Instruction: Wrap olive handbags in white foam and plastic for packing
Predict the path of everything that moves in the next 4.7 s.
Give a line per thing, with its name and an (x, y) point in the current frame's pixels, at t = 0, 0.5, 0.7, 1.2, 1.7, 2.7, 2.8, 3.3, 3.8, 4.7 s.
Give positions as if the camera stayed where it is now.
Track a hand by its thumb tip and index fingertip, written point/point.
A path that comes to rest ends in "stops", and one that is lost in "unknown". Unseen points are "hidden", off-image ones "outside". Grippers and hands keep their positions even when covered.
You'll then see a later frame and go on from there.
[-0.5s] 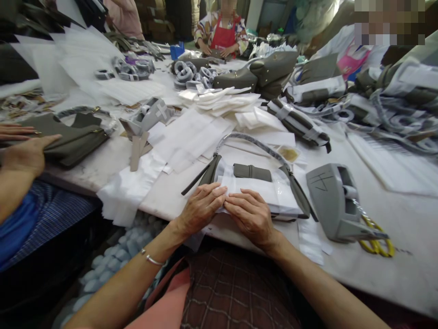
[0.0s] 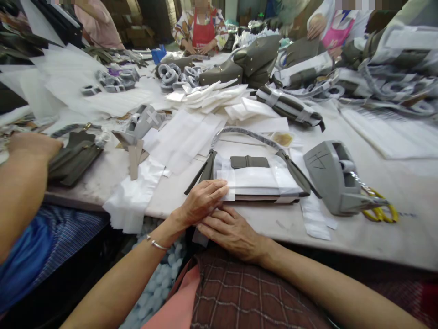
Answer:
clear plastic strip: (201, 237) (198, 229) (237, 229) (219, 217) (221, 217) (231, 219) (231, 216) (228, 183) stops
left hand: (223, 198)/(229, 190) (221, 195)/(227, 187) (221, 197)/(228, 191) (224, 198)/(231, 191) (225, 201)/(229, 194) (224, 200)/(230, 199) (225, 201)/(231, 201) (227, 197)/(226, 199) (222, 185)/(223, 195) (235, 203)/(239, 190)
right hand: (211, 239)/(200, 232) (208, 224)/(206, 229) (241, 226)/(231, 231) (228, 194)/(228, 195) (230, 198)/(231, 201) (230, 227)/(228, 229) (230, 226)/(226, 229) (229, 183)/(230, 187) (226, 181)/(229, 183) (327, 161)/(327, 159)

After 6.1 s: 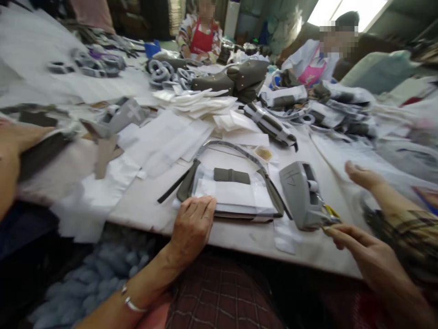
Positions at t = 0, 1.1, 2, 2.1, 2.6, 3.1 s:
clear plastic strip: (205, 190) (195, 190) (198, 189) (200, 188) (205, 196) (205, 196)
left hand: (210, 212)/(217, 201) (208, 212)/(214, 200) (210, 213)/(214, 199) (210, 212)/(215, 200) (208, 217)/(207, 194) (189, 192)/(180, 172)
right hand: (327, 226)/(329, 233) (204, 187)/(201, 177) (205, 177)/(207, 172) (206, 174)/(209, 164) (236, 202)/(235, 182) (232, 179)/(234, 165)

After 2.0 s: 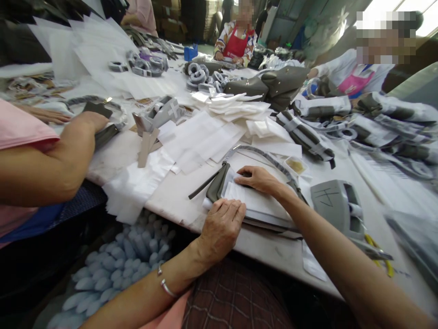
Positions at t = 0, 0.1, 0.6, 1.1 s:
clear plastic strip: (233, 192) (235, 192) (242, 200) (242, 200)
left hand: (241, 218)/(247, 205) (242, 217)/(248, 206) (240, 221)/(241, 198) (224, 194)/(217, 172)
right hand: (236, 180)/(237, 175) (237, 178)/(240, 168) (268, 213)/(268, 191) (267, 188)/(267, 174)

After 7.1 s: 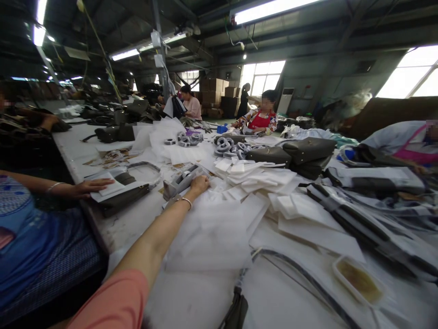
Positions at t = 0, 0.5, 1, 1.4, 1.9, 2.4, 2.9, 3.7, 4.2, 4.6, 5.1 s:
olive handbag wrapped in white foam: (287, 322) (287, 322) (287, 322) (287, 322) (287, 322) outside outside outside outside outside outside
brown hang tag in clear sleeve: hidden (241, 208) outside outside outside (264, 310) (263, 309) (267, 304) hidden hidden hidden
left hand: (213, 180)/(211, 179) (236, 207)/(232, 204) outside/(306, 310) outside (235, 277)/(236, 287) (253, 270)/(252, 273) (241, 264)/(243, 272) (242, 263)/(238, 265) (243, 258)/(237, 254) (240, 250)/(237, 246) (238, 263)/(244, 268)

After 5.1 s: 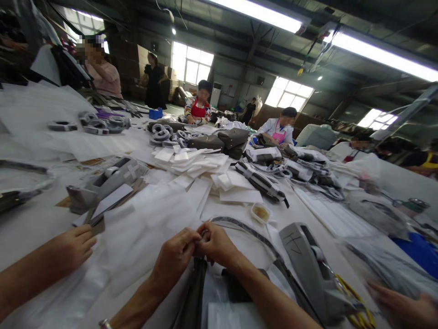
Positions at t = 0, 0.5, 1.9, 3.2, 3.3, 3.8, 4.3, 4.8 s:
olive handbag wrapped in white foam: (245, 302) (244, 299) (231, 266) (232, 234) (232, 234) (239, 260) (245, 317) (245, 317)
brown hang tag in clear sleeve: hidden hidden (197, 255) hidden hidden (182, 260) stops
coiled plastic-wrapped strap: hidden hidden hidden hidden (174, 143) (194, 146) (221, 223) (223, 232)
left hand: (193, 241)/(199, 243) (196, 238)/(192, 228) (193, 243)/(195, 248) unknown
right hand: (193, 249)/(194, 240) (196, 236)/(202, 238) (198, 252)/(196, 263) unknown

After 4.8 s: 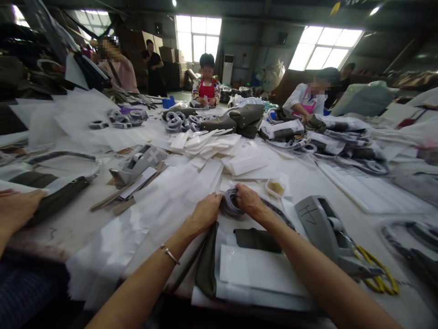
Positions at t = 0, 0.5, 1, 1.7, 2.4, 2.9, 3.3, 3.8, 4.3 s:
coiled plastic-wrapped strap: (233, 203) (230, 219) (234, 215) (235, 213) (235, 214) (231, 217) (231, 217) (231, 217) (235, 211)
white paper strip: (138, 183) (138, 183) (138, 183) (138, 183) (104, 196) (174, 199) (223, 206) (244, 213) (243, 213)
left hand: (214, 209)/(223, 200) (205, 220)/(214, 207) (209, 221)/(216, 210) (105, 203)/(109, 203) (101, 206)/(99, 204) (170, 217)/(177, 209) (223, 229)/(223, 228) (232, 220)/(226, 231) (226, 206)/(228, 196)
right hand: (239, 198)/(236, 191) (232, 209)/(227, 206) (234, 207)/(223, 202) (231, 207)/(225, 203) (231, 207)/(225, 202) (204, 206)/(203, 193) (217, 220)/(214, 218) (236, 220)/(237, 226) (247, 215)/(239, 216)

